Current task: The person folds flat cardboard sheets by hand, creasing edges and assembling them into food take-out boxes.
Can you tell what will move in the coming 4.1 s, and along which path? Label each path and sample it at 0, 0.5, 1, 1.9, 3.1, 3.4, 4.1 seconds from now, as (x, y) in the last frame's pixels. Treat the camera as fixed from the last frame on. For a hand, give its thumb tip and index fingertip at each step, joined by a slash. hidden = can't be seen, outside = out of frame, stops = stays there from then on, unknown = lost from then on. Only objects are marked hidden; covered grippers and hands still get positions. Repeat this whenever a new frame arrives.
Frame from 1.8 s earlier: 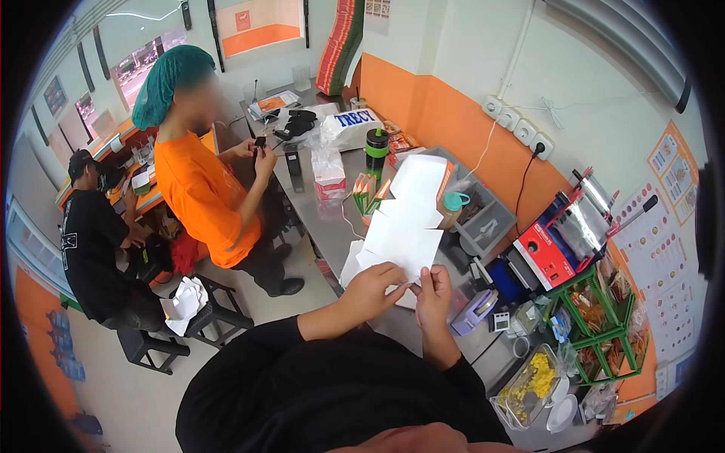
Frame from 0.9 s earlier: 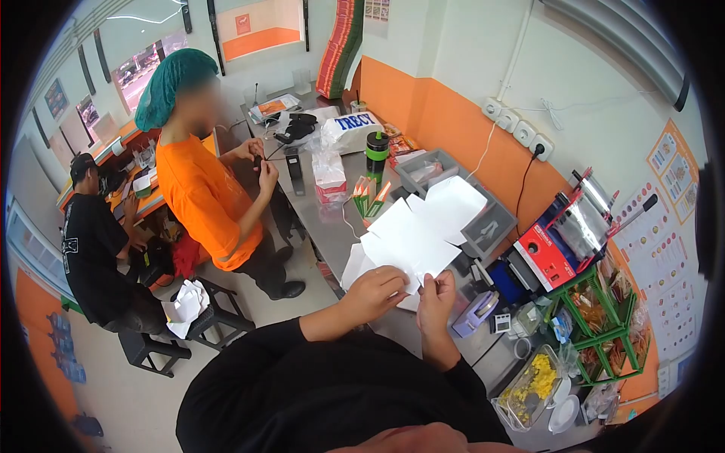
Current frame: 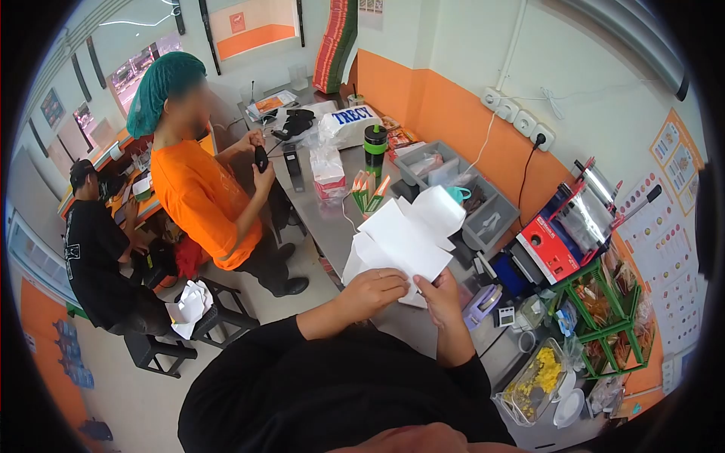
orange, green and white take-out box: (412, 234) (413, 237) (417, 234) (424, 242) (369, 234) (355, 241) (367, 224)
left hand: (397, 295)/(406, 289) (402, 292)/(401, 288) (398, 289)/(399, 288) (398, 290)/(396, 291) (399, 270)/(402, 274) (399, 271)/(403, 272) (402, 278)/(403, 278)
right hand: (415, 278)/(422, 261) (415, 280)/(419, 262) (415, 277)/(421, 257) (412, 281)/(415, 262) (410, 277)/(413, 263) (411, 276)/(411, 271) (416, 275)/(416, 278)

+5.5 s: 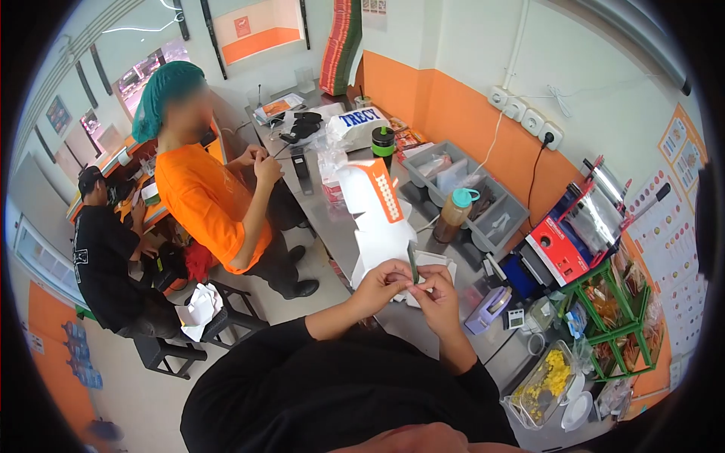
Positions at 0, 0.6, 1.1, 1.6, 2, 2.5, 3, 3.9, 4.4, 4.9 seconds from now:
orange, green and white take-out box: (381, 221) (374, 231) (377, 258) (365, 269) (365, 267) (371, 262) (386, 259) (413, 258) (388, 250) (386, 251)
left hand: (408, 283)/(410, 275) (388, 244)/(389, 234) (400, 269)/(398, 262) (407, 282)/(400, 261) (408, 284)/(401, 262) (406, 283)/(405, 268) (409, 293)/(415, 276) (404, 262)/(413, 251) (400, 267)/(400, 267) (399, 273)/(395, 269)
right hand: (411, 287)/(418, 288) (408, 291)/(417, 279) (418, 281)/(421, 271) (422, 283)/(423, 273) (421, 282)/(418, 276) (416, 285)/(418, 280) (418, 282)/(428, 284) (439, 259)/(444, 253) (414, 270)/(419, 260) (413, 271)/(416, 264)

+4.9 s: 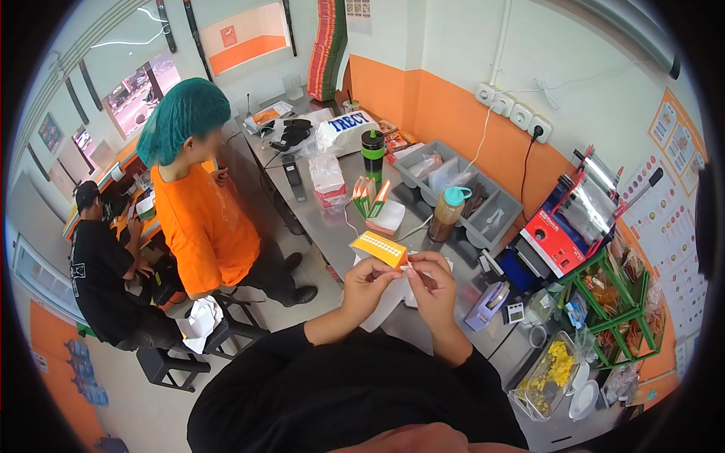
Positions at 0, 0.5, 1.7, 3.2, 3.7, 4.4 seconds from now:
orange, green and white take-out box: (381, 254) (383, 253) (377, 250) (386, 264) (386, 263) (394, 270)
left hand: (394, 274)/(390, 271) (396, 276)/(392, 274) (404, 291)/(402, 267) (396, 277)/(401, 275) (397, 274)/(401, 276) (407, 282)/(412, 270)
right hand: (408, 271)/(411, 264) (405, 276)/(408, 272) (412, 273)/(415, 264) (411, 277)/(412, 272) (412, 277)/(412, 276) (409, 286)/(415, 279)

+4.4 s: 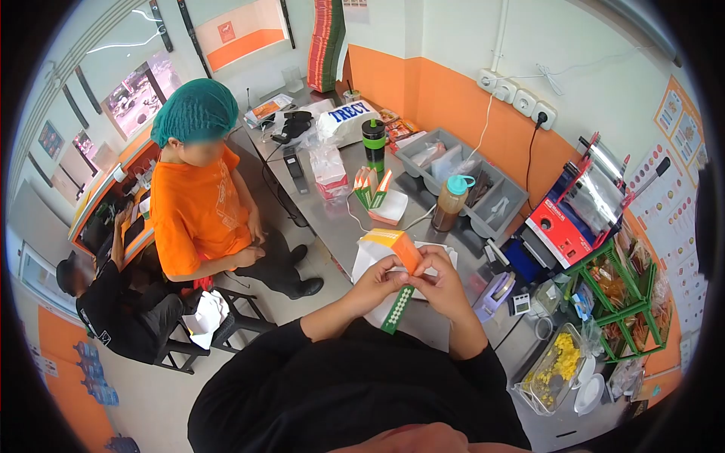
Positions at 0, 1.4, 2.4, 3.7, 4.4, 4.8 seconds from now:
orange, green and white take-out box: (394, 263) (417, 292) (388, 304) (404, 268) (434, 271) (449, 244)
stack of folded take-out boxes: (379, 195) (379, 195) (379, 195) (379, 195) (379, 192) (396, 227)
left hand: (408, 275)/(414, 262) (322, 235)/(356, 237) (406, 250)/(400, 257) (396, 263)/(385, 269) (377, 196)/(366, 193) (388, 225)/(391, 218)
right hand: (410, 278)/(416, 271) (439, 258)/(443, 264) (436, 251)/(428, 258) (424, 268)/(421, 269) (446, 270)/(441, 266) (455, 240)/(455, 235)

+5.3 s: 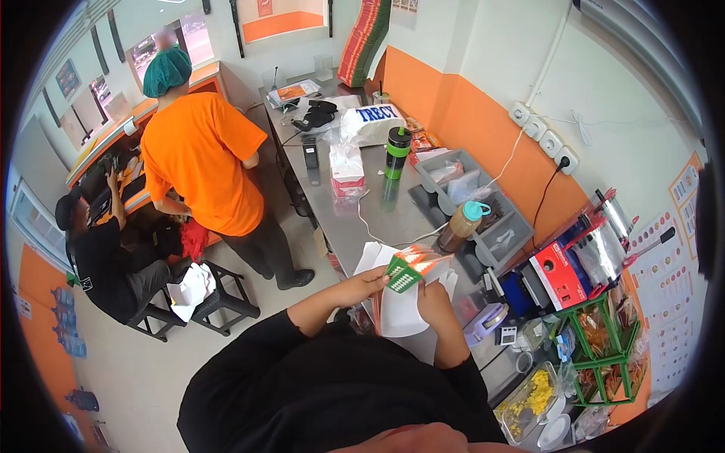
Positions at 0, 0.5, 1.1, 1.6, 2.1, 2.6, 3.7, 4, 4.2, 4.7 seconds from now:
orange, green and white take-out box: (408, 292) (409, 296) (414, 266) (399, 206) stops
stack of folded take-out boxes: (408, 279) (407, 285) (418, 256) (399, 198) stops
printed cardboard box sheet: (376, 260) (376, 260) (376, 260) (376, 260) (415, 270) (412, 280) (395, 331) (388, 335) (386, 335) (410, 295)
left hand: (390, 279)/(401, 274) (397, 290)/(401, 273) (398, 260)/(393, 258) (386, 207)/(379, 209) (378, 241)/(371, 229) (379, 300)/(384, 279) (405, 329)/(406, 315) (402, 336)/(401, 322) (402, 332)/(403, 323) (396, 289)/(400, 289)
right hand: (419, 279)/(428, 273) (417, 300)/(428, 289) (436, 296)/(436, 282) (423, 322)/(430, 302) (432, 309)/(432, 302) (436, 299)/(439, 300) (420, 323)/(414, 319) (407, 328)/(406, 326) (406, 318)/(405, 317) (402, 307)/(416, 282)

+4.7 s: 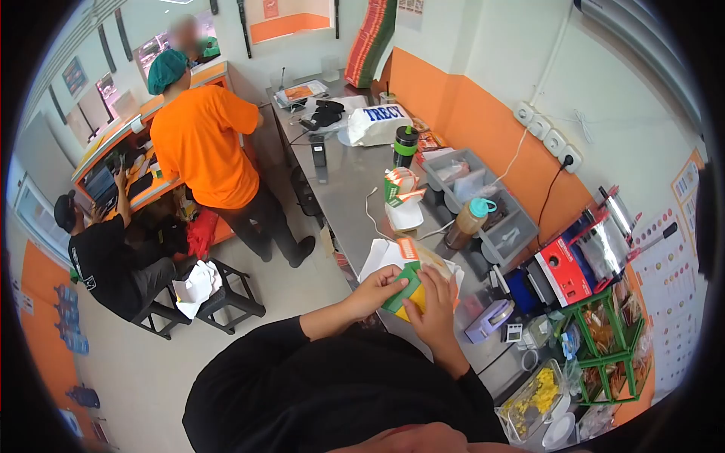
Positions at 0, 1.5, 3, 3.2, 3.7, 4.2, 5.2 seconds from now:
printed cardboard box sheet: (421, 281) (411, 285) (447, 274) (440, 277) (466, 246) (464, 246) (487, 256)
right hand: (411, 298)/(425, 274) (426, 287)/(432, 281) (420, 295)/(424, 293) (416, 296)/(422, 294) (422, 290)/(423, 283) (424, 286)/(430, 279) (424, 288)/(428, 276)

